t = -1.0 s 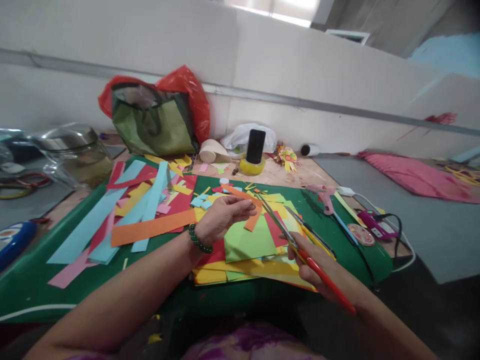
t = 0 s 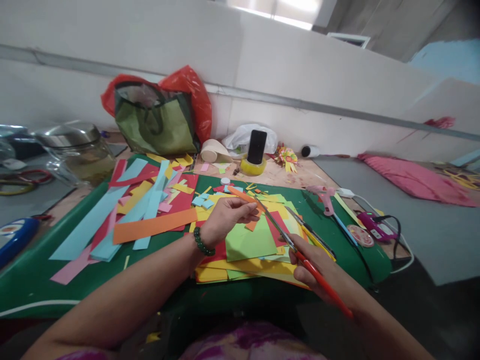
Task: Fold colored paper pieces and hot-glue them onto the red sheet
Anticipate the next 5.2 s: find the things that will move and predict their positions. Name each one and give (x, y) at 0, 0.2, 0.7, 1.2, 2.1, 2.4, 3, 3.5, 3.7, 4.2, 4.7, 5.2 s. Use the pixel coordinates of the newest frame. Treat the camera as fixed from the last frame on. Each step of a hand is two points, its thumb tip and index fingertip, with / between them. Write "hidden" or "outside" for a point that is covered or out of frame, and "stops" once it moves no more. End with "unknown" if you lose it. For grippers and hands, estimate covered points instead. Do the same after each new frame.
red-handled scissors: (295, 248) (295, 249) (295, 248) (294, 248) (318, 235) (324, 217) (316, 217) stops
short orange paper strip: (242, 195) (242, 195) (241, 195) (240, 195) (243, 195) (246, 195) (253, 207) (254, 204) (248, 213) (253, 208) (258, 205) (284, 183)
left hand: (265, 203)/(256, 210) (263, 202)/(256, 208) (263, 202)/(256, 208) (263, 202)/(256, 208) (257, 201)/(251, 208) (256, 201)/(247, 209) (249, 222)/(246, 227) (263, 205)/(256, 215) (261, 202)/(256, 214) (263, 212)/(254, 218) (252, 194)/(249, 207) (256, 211)/(245, 211)
right hand: (286, 270)/(273, 242) (284, 269)/(274, 244) (287, 267)/(276, 249) (287, 267)/(275, 248) (302, 233)/(300, 223) (322, 221)/(322, 213) (262, 203)/(261, 189) (255, 205)/(252, 194) (255, 206)/(252, 194) (254, 204)/(252, 191) (263, 198)/(261, 186) (283, 173)/(283, 169)

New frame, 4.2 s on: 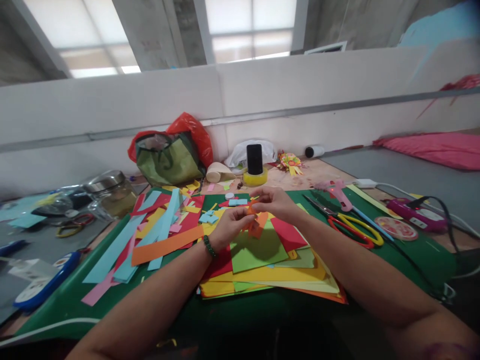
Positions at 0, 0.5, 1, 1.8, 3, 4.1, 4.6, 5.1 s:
short orange paper strip: (252, 214) (256, 211) (282, 185) (282, 224) (280, 193) (277, 205) (276, 198) (278, 194)
left hand: (260, 215)/(255, 224) (245, 200)/(249, 214) (257, 218)/(249, 221) (249, 225)/(239, 206) (239, 204)/(233, 205) (244, 221)/(237, 217) (247, 221)/(239, 221) unknown
right hand: (251, 210)/(249, 199) (258, 202)/(257, 192) (277, 175)/(278, 172) (275, 220)/(270, 224) (279, 184)/(274, 180) (270, 193)/(269, 190) (271, 187)/(272, 184) (270, 185)/(272, 183)

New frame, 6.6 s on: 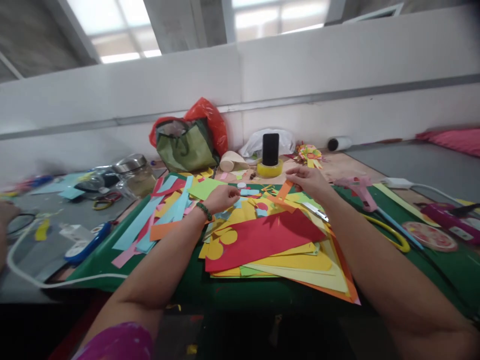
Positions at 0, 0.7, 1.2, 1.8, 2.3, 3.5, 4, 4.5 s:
short orange paper strip: (285, 190) (286, 181) (283, 202) (278, 205) (276, 207) (277, 200) (283, 200) (289, 200)
small folded blue paper piece: (262, 206) (262, 206) (262, 206) (262, 206) (262, 206) (262, 206) (277, 209) (263, 215)
small red paper circle: (261, 212) (261, 212) (261, 212) (261, 212) (261, 212) (271, 205) (272, 199) (259, 221)
left hand: (239, 198)/(241, 201) (258, 230)/(260, 231) (238, 189)/(239, 189) (228, 192)/(231, 193) (237, 192)/(238, 194) (267, 208)/(262, 204) (264, 201)/(263, 192) (267, 250)/(264, 242)
right hand: (282, 176)/(286, 175) (284, 177)/(285, 174) (286, 195)/(285, 193) (273, 201)/(273, 202) (277, 205)/(273, 204) (278, 196)/(279, 200) (269, 199)/(266, 191) (264, 226)/(257, 223)

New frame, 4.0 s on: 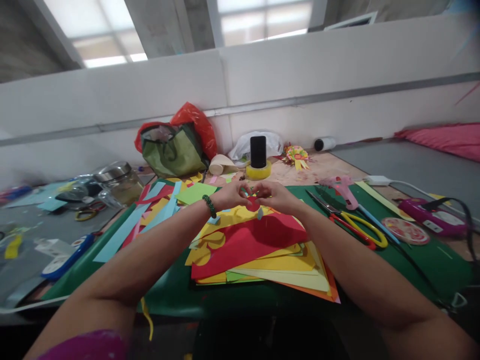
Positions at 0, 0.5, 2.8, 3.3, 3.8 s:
pink hot glue gun: (341, 186) (341, 186) hidden hidden (274, 235)
small folded blue paper piece: (259, 213) (249, 218) (261, 223) stops
small red paper circle: (253, 204) (242, 226) (241, 237) stops
left hand: (251, 204)/(250, 196) (253, 254)/(251, 246) (254, 273)/(252, 248) (244, 255)/(248, 254) (245, 254)/(248, 254)
right hand: (255, 202)/(252, 194) (252, 229)/(244, 227) unknown

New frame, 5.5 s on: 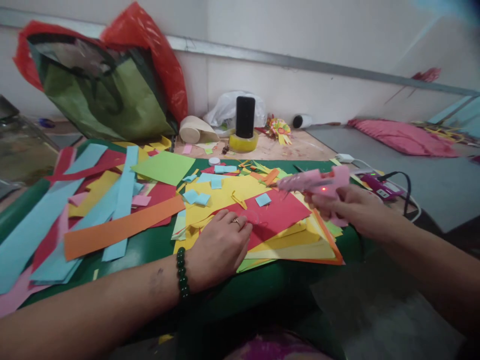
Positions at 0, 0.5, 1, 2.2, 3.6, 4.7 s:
pink hot glue gun: (319, 183) (327, 160) stops
small folded blue paper piece: (263, 200) (263, 200) (263, 200) (258, 225) (256, 222) (259, 226)
right hand: (307, 197)/(321, 212) (317, 164)/(326, 175) (313, 174)/(309, 177) (267, 227)/(264, 229) (272, 230)/(258, 232) (270, 221)/(256, 226)

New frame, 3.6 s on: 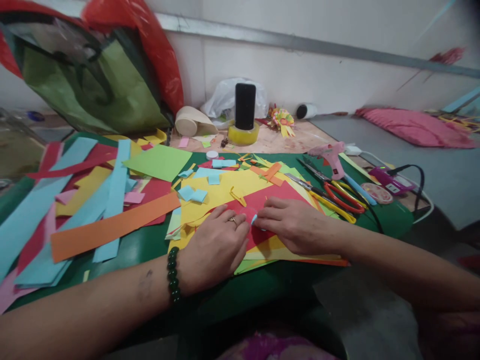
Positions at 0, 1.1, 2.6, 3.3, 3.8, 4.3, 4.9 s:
pink hot glue gun: (331, 155) (331, 155) (331, 155) (331, 154) (344, 162) (321, 182) (296, 203)
right hand: (273, 228)/(258, 230) (271, 219)/(256, 224) (258, 227)/(261, 225) (321, 163)/(336, 169) (318, 177)/(305, 173) unknown

